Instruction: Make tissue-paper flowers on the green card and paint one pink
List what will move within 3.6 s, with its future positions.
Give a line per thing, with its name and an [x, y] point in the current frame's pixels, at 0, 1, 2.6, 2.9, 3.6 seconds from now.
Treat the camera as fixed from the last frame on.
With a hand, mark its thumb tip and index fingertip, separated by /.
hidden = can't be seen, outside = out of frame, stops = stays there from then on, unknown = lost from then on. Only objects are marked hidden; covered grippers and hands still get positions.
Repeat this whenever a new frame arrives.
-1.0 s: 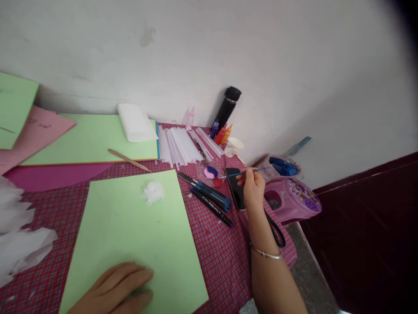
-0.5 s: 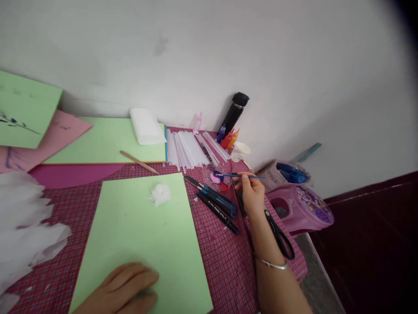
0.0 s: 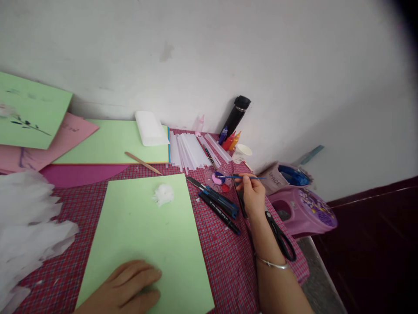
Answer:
blue paintbrush: [238, 177] [243, 177] hidden hidden [207, 208]

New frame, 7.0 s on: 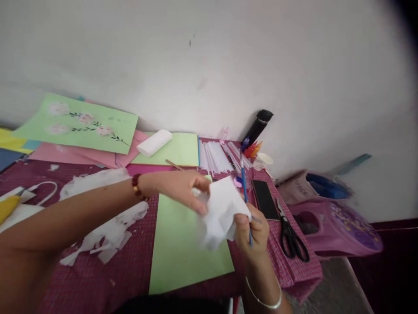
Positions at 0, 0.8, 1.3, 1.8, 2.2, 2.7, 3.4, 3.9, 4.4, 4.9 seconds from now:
blue paintbrush: hidden [219, 222] [203, 233] [204, 243] [209, 254] [220, 223] [214, 207] [221, 200] [215, 207] [216, 210]
white tissue sheet: [222, 211] [189, 213] [188, 210] [186, 220] [178, 237] [187, 244] [185, 215] [188, 214] [188, 222] [189, 226]
left hand: [207, 208]/[217, 195] [177, 206]/[183, 200] [186, 223]/[187, 222] [187, 219]/[183, 223] [183, 234]/[176, 241] [180, 228]/[176, 242] [175, 212]/[167, 228] [178, 211]/[178, 225] [183, 219]/[183, 218] [184, 219]/[177, 232]

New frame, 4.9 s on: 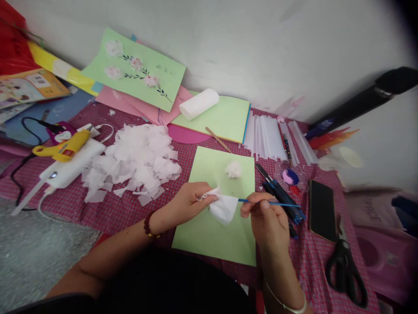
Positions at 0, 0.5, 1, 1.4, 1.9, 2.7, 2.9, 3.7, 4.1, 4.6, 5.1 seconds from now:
blue paintbrush: [260, 202] [257, 204] [261, 203] [259, 200] [259, 198] [250, 195] [250, 199] [252, 201] stops
white tissue sheet: [221, 206] [225, 218] [223, 219] [223, 196] [223, 199] [222, 201] [218, 207] [226, 215] [222, 222] [222, 212] [226, 215]
left hand: [217, 197]/[206, 206] [218, 204]/[208, 213] [219, 204]/[209, 217] [218, 203]/[214, 205] [218, 205]/[221, 206] [220, 201]/[218, 204] [219, 202]/[219, 203] [223, 211]/[212, 217] [220, 219]/[207, 226] [223, 217]/[212, 221] [217, 212]/[219, 219]
right hand: [263, 201]/[251, 201] [266, 201]/[254, 203] [270, 201]/[257, 202] [280, 195]/[266, 197] [275, 192]/[262, 194] [259, 191]/[249, 194] [254, 194]/[245, 201] [261, 195]/[254, 205] [258, 198]/[251, 208] [266, 198]/[258, 208] [268, 195]/[251, 200]

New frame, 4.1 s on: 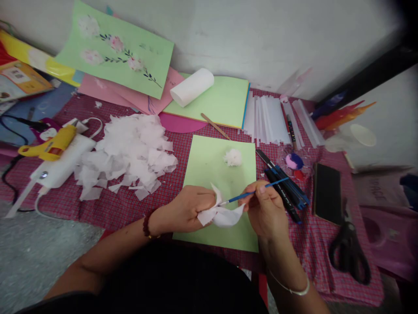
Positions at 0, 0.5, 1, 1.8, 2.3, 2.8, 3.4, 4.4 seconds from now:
blue paintbrush: [251, 193] [253, 193] [252, 193] [264, 185] [255, 189] stops
white tissue sheet: [221, 213] [219, 203] [224, 207] [215, 194] [203, 211] [197, 204] [209, 200] [207, 216]
left hand: [218, 211]/[205, 218] [220, 209]/[209, 213] [214, 203]/[216, 211] [215, 197]/[205, 193] [215, 189]/[215, 189] [196, 168]/[206, 188] [210, 191]/[205, 201] [215, 190]/[212, 200]
right hand: [259, 186]/[251, 197] [267, 186]/[258, 197] [270, 182]/[251, 188] [283, 182]/[269, 183] [268, 186]/[256, 187] [260, 187]/[250, 188] [258, 187]/[248, 188] [264, 186]/[254, 187]

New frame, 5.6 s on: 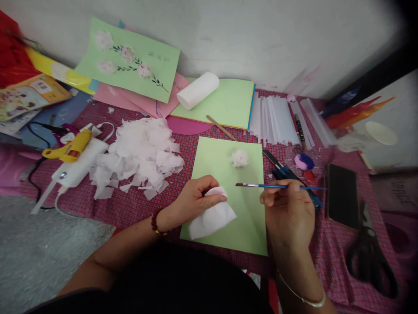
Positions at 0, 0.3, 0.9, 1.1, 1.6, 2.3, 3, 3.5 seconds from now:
blue paintbrush: [277, 187] [261, 188] [263, 192] [262, 194] [256, 195] [257, 191] [301, 180] [295, 177]
white tissue sheet: [213, 216] [215, 218] [218, 233] [230, 250] [238, 247] [242, 238] [238, 93] [254, 77]
left hand: [225, 197]/[215, 198] [227, 206]/[220, 199] [224, 196]/[218, 202] [225, 198]/[212, 208] [224, 212]/[207, 218] [219, 197]/[208, 207] [236, 61]/[228, 67] [256, 85]/[253, 71]
right hand: [289, 183]/[277, 188] [269, 183]/[261, 189] [269, 189]/[259, 193] [269, 191]/[259, 195] [263, 190]/[258, 201] [269, 185]/[260, 190] [319, 185]/[306, 177] [306, 178]/[296, 174]

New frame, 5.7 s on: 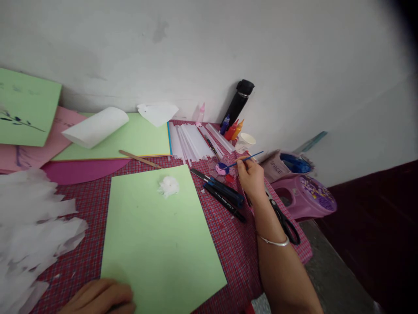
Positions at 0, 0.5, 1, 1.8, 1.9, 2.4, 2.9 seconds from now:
blue paintbrush: [240, 160] [243, 160] [240, 164] [204, 175] [202, 175] [198, 174] [190, 179]
right hand: [239, 161]/[235, 163] [242, 160]/[238, 161] [246, 159]/[243, 164] [204, 173]/[204, 174] [202, 173]/[203, 175] [198, 173]/[196, 173] [189, 179]/[187, 179]

